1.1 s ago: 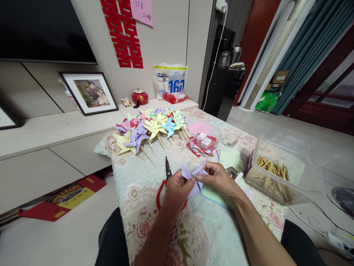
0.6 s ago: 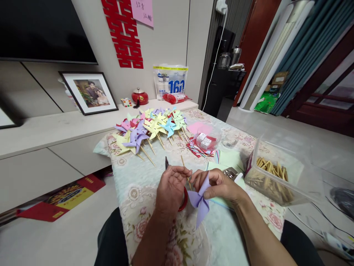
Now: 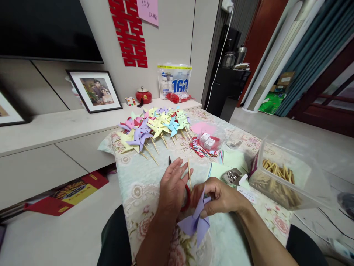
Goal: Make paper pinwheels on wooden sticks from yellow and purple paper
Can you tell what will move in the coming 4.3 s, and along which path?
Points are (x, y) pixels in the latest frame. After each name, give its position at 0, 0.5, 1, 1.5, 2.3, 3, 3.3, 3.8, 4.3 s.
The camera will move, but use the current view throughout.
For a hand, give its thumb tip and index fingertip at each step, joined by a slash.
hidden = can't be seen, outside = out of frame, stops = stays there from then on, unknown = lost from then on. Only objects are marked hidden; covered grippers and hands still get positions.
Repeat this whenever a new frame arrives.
purple paper pinwheel: (197, 219) (204, 205) (202, 183) (202, 180) (206, 180) (205, 181) (205, 181) (204, 183) (203, 184)
left hand: (184, 167)/(180, 161) (195, 170)/(191, 165) (194, 172)/(195, 168) (197, 175)/(198, 169) (200, 177)/(205, 172) (199, 178)/(203, 174) (199, 179)/(203, 176) (198, 178)/(203, 176) (197, 181)/(203, 179)
right hand: (202, 222)/(193, 212) (207, 205)/(204, 199) (206, 179)/(202, 182) (207, 174)/(203, 178) (210, 173)/(205, 177) (208, 175)/(203, 178) stops

